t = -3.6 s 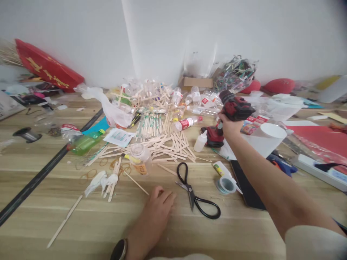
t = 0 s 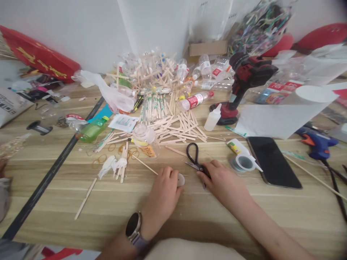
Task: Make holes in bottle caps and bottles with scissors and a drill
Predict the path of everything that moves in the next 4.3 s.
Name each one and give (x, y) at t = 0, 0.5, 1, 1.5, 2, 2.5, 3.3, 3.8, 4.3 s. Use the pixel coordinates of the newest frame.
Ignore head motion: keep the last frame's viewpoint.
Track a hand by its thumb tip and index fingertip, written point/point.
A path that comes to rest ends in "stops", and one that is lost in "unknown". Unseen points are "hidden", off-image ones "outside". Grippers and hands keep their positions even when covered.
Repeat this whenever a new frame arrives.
black-handled scissors: (201, 169) (212, 172) (206, 192) (208, 190) (206, 190) (206, 189) (206, 190) (209, 186) (209, 193)
white plastic bottle cap: (179, 180) (185, 189) (185, 191) (186, 193) (187, 194) (187, 191) (188, 188) (187, 187) (187, 193)
left hand: (179, 186)/(180, 180) (192, 200)/(186, 181) (173, 184)/(191, 179) (174, 172)/(187, 189) (182, 172)/(185, 193) (173, 172)/(187, 185) (179, 182)/(188, 183) (171, 175)/(185, 179) (176, 180)/(190, 184)
right hand: (201, 171)/(202, 171) (204, 170)/(203, 168) (191, 190)/(191, 196) (194, 192)/(201, 192) (194, 193)/(202, 192) (192, 193)/(190, 185) (187, 187)/(206, 205) (195, 189)/(200, 192) (193, 195)/(199, 194)

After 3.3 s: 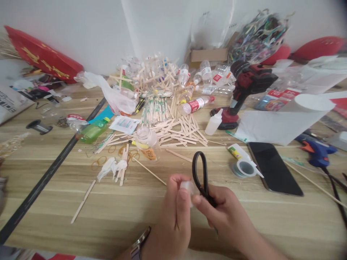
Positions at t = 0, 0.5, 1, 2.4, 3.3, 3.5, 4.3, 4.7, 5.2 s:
black-handled scissors: (207, 195) (210, 192) (211, 200) (209, 200) (206, 186) (201, 187) (209, 190) (212, 193) (213, 196)
white plastic bottle cap: (188, 192) (187, 193) (189, 199) (189, 198) (178, 185) (181, 186) (186, 188) (191, 192) (197, 198)
left hand: (182, 187)/(190, 187) (174, 179)/(187, 183) (178, 184)/(191, 189) (190, 200)/(196, 190) (174, 168)/(185, 180) (175, 169)/(187, 182) (193, 198)/(189, 179) (201, 205)/(193, 183) (205, 218)/(201, 192)
right hand: (189, 192)/(208, 210) (198, 194)/(202, 197) (196, 200)/(201, 199) (190, 202)/(206, 217) (200, 186)/(199, 187) (193, 188)/(195, 187) (197, 190)/(205, 193) (200, 195)/(205, 196) (195, 193)/(211, 212)

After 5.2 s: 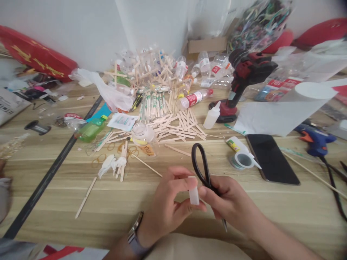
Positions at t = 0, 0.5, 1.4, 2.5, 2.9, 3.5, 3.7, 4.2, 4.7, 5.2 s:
black-handled scissors: (209, 188) (217, 188) (219, 186) (220, 185) (211, 186) (204, 187) (206, 187) (218, 182) (212, 186) (207, 189)
white plastic bottle cap: (194, 191) (199, 193) (197, 188) (193, 185) (190, 189) (185, 183) (186, 182) (187, 180) (186, 185) (188, 191)
left hand: (201, 209)/(197, 185) (204, 198)/(205, 192) (198, 201)/(196, 177) (183, 174)/(198, 181) (188, 169)/(191, 194) (181, 176)/(190, 178) (185, 182)/(191, 177) (185, 185)/(186, 168) (179, 172)/(193, 182) (179, 177)/(189, 182)
right hand: (192, 186)/(208, 203) (200, 191)/(211, 196) (202, 183)/(220, 198) (214, 185)/(218, 192) (199, 187)/(213, 192) (187, 184)/(201, 199) (187, 183)/(202, 198) (198, 180)/(212, 193) (204, 187)/(209, 189) (194, 191)/(204, 193)

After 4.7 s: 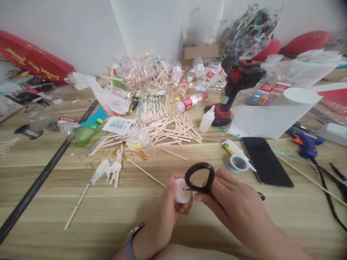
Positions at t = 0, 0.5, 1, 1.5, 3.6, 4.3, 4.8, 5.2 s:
black-handled scissors: (207, 191) (202, 194) (197, 197) (207, 186) (204, 191) (199, 190) (196, 196) (200, 194)
white plastic bottle cap: (182, 191) (183, 196) (183, 199) (180, 189) hidden hidden (178, 192) (180, 195)
left hand: (174, 176)/(188, 187) (174, 182)/(185, 187) (190, 208)/(187, 181) (169, 175)/(185, 182) unknown
right hand: (198, 192)/(204, 193) (189, 197)/(200, 198) (180, 193)/(195, 213) (197, 188)/(202, 190) (191, 195)/(205, 193) (185, 194)/(197, 196) (177, 195)/(195, 211) (187, 198)/(193, 193)

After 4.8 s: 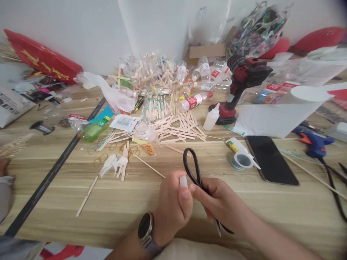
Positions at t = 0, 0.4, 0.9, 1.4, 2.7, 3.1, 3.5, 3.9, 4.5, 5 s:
black-handled scissors: (201, 187) (205, 185) (206, 184) (203, 181) (203, 180) (200, 182) (201, 183) (209, 183) (203, 182) (203, 183)
white plastic bottle cap: (183, 183) (185, 186) (185, 182) (185, 177) (186, 186) (182, 178) (184, 178) (190, 182) (185, 183) (184, 176)
left hand: (183, 185)/(186, 176) (179, 171)/(195, 181) (180, 175)/(191, 180) (187, 178)/(188, 169) (184, 169)/(190, 182) (179, 177)/(186, 175) (177, 176)/(186, 170) (179, 166)/(195, 180) (178, 165)/(189, 177) (182, 173)/(190, 173)
right hand: (183, 185)/(199, 202) (192, 188)/(197, 186) (192, 186)/(201, 188) (185, 180)/(202, 198) (191, 182)/(203, 181) (181, 181)/(200, 197) (188, 175)/(202, 198) (192, 183)/(195, 198) (192, 183)/(197, 183) (184, 178)/(197, 195)

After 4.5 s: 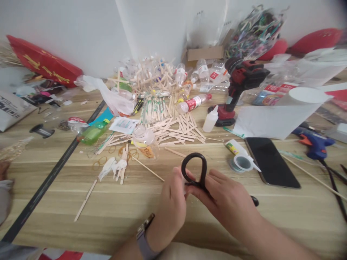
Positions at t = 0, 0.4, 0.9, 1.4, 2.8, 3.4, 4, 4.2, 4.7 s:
black-handled scissors: (202, 186) (202, 187) (206, 185) (203, 187) (208, 183) (208, 188) (220, 172) (219, 169) (224, 170)
white plastic bottle cap: (184, 186) (183, 180) (188, 183) (186, 180) hidden (192, 186) (201, 220) (202, 220) (182, 178)
left hand: (176, 168)/(188, 181) (180, 177)/(189, 177) (178, 170)/(195, 179) (181, 176)/(190, 177) unknown
right hand: (191, 188)/(196, 187) (183, 182)/(196, 200) (190, 183)/(200, 194) (184, 183)/(199, 198) (195, 183)/(197, 188) (191, 183)/(203, 203) (201, 165)/(217, 183) (202, 163)/(215, 177) (209, 167)/(213, 178)

